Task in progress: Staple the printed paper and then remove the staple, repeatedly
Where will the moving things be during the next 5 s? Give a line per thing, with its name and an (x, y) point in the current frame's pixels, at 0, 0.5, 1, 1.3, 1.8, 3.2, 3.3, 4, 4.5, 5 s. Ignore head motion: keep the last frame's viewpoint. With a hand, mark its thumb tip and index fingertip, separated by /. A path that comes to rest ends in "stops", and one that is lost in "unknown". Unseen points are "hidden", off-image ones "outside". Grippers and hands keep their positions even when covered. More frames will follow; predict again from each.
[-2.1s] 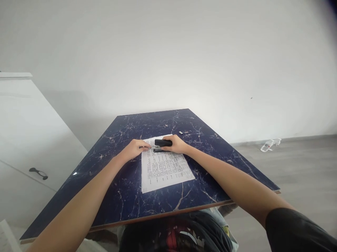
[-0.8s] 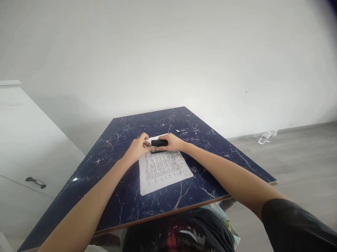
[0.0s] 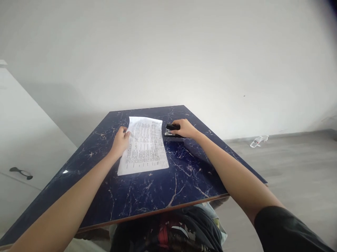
black stapler with orange button: (173, 130) (171, 141) (166, 145) (165, 147) (162, 148) (160, 148) (166, 145) (164, 139) (164, 152) (196, 150)
printed paper sheets: (144, 146) (134, 145) (135, 148) (134, 147) (136, 146) (138, 145) (138, 144) (150, 159) (160, 167) (160, 167)
left hand: (129, 132)/(129, 131) (117, 129)/(120, 127) (125, 135)/(122, 132) (158, 157)/(160, 148) (157, 160)/(159, 156) (159, 159)/(161, 151) (159, 159)/(162, 148) (170, 166)/(177, 159) (142, 135)/(138, 147) (140, 135)/(139, 146)
right hand: (171, 132)/(172, 130) (170, 145)/(166, 142) (166, 150)/(161, 147) (155, 142)/(162, 148) (155, 140)/(162, 147) (154, 141)/(161, 148) (158, 135)/(166, 144) (161, 138)/(160, 136) (160, 153)/(159, 149) (184, 130)/(182, 129)

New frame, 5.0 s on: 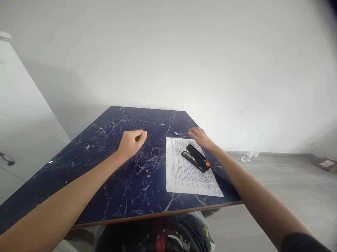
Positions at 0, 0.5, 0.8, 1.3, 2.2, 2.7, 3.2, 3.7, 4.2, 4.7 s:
black stapler with orange button: (196, 157) (166, 153) (128, 155) (158, 155) (161, 147) (159, 145) (158, 145) (157, 140) (156, 140) (160, 140)
printed paper sheets: (190, 168) (158, 164) (117, 171) (149, 166) (154, 167) stops
left hand: (146, 134)/(142, 145) (128, 123)/(128, 132) (127, 120)/(127, 132) (129, 123)/(129, 134) (145, 150)/(146, 146) (151, 153)/(151, 144) (151, 152)/(151, 144) (139, 128)/(145, 136) (143, 136)/(146, 138) (138, 129)/(136, 129)
right hand: (187, 135)/(185, 135) (147, 138)/(150, 130) (116, 141)/(117, 131) (139, 142)/(140, 132) (160, 149)/(158, 144) (168, 143)/(157, 139) (168, 142)/(158, 139) (162, 143)/(156, 139) (158, 149)/(149, 149) (160, 145)/(160, 138)

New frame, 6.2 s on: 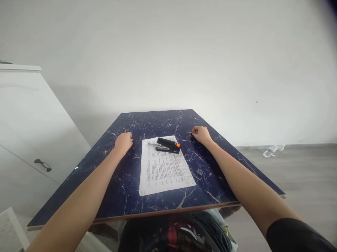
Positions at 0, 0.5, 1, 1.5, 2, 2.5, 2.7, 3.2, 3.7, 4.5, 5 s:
left hand: (131, 140)/(132, 138) (136, 140)/(140, 138) (152, 143)/(155, 145) (153, 144)/(156, 147) (148, 145)/(152, 145) (151, 145)/(154, 147) (152, 145)/(155, 148) (155, 147)/(156, 145) (161, 147)/(159, 141) (155, 147)/(157, 142) (160, 145)/(162, 142)
right hand: (194, 133)/(192, 133) (189, 132)/(184, 131) (185, 136)/(179, 138) (184, 137)/(178, 139) (173, 137)/(170, 137) (164, 145)/(164, 143) (165, 144)/(164, 142) (168, 137)/(166, 143) (172, 133)/(166, 141) stops

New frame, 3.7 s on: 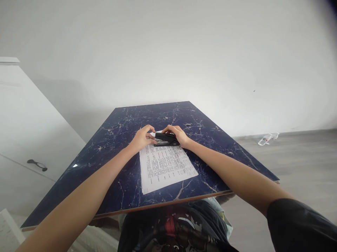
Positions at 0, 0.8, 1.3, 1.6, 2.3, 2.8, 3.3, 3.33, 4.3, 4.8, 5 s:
black stapler with orange button: (166, 139) (167, 139) (166, 138) (166, 139) (165, 138) (181, 131) (177, 140) (177, 140) (177, 141) (173, 143) (172, 143)
printed paper sheets: (165, 162) (165, 162) (165, 162) (166, 162) (165, 158) (149, 142) (143, 138) (143, 138) (147, 141) stops
left hand: (157, 141)/(155, 134) (151, 141)/(153, 136) (156, 139)/(158, 135) (156, 140)/(158, 138) (145, 138)/(143, 137) (134, 125)/(134, 121) (126, 121)/(126, 117) (125, 120)/(125, 117) (134, 129)/(127, 122) (168, 153)/(172, 142) (166, 156)/(170, 144)
right hand: (167, 126)/(162, 135) (170, 124)/(164, 134) (167, 125)/(162, 135) (167, 125)/(162, 135) (163, 139)/(158, 131) (180, 134)/(174, 128) (177, 144)/(169, 139) (177, 144)/(169, 139) (175, 146)/(167, 141) (170, 149)/(165, 146) (165, 133)/(167, 140)

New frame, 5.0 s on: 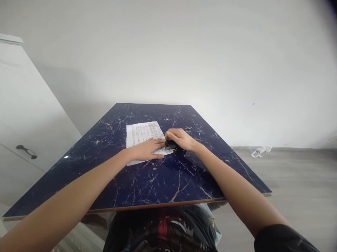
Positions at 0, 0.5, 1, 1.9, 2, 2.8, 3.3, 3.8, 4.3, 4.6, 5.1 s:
black stapler with orange button: (172, 144) (170, 146) (177, 144) (163, 136) (158, 138) (205, 154) (183, 151) (131, 149) (165, 151) (172, 151) (167, 145)
printed paper sheets: (146, 140) (147, 140) (145, 140) (148, 146) (148, 146) (148, 146) (170, 156) (117, 163) (151, 158) (160, 156) (160, 156)
left hand: (165, 157)/(169, 146) (165, 156)/(170, 147) (165, 157)/(165, 154) (165, 153)/(162, 154) (160, 143)/(153, 150) (147, 128)/(142, 139) (118, 113)/(123, 125) (119, 112)/(123, 125) (133, 118)/(133, 132) (152, 136)/(144, 146) (154, 156)/(155, 143)
right hand: (167, 134)/(167, 141) (162, 137)/(165, 143) (159, 142)/(162, 143) (164, 141)/(166, 139) (159, 144)/(158, 140) (205, 129)/(200, 131) (160, 134)/(166, 126) (115, 136)/(117, 127) (146, 139)/(141, 135) (156, 134)/(153, 130) (167, 148)/(166, 145)

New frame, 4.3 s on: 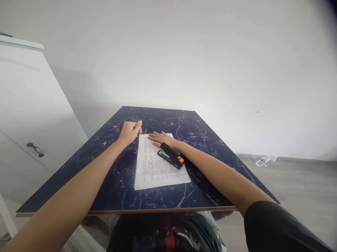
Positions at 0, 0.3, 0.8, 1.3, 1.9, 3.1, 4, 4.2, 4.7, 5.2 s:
black stapler with orange button: (171, 155) (178, 156) (173, 149) (169, 144) (167, 144) stops
printed paper sheets: (159, 162) (168, 161) stops
left hand: (142, 122)/(140, 135) (158, 140)/(150, 150) (160, 160)/(161, 147) (160, 154)/(160, 140) (146, 122)/(157, 133) (157, 129)/(154, 125) (140, 134)/(140, 129) (139, 134)/(140, 132) (147, 134)/(149, 132) (156, 142)/(158, 139)
right hand: (152, 143)/(146, 138) (162, 138)/(158, 134) (173, 153)/(173, 149) (175, 140)/(167, 137) (170, 147)/(167, 143) (169, 140)/(169, 132) (195, 132)/(194, 133) (194, 133)/(192, 131) (186, 130)/(180, 131) (170, 143)/(167, 136)

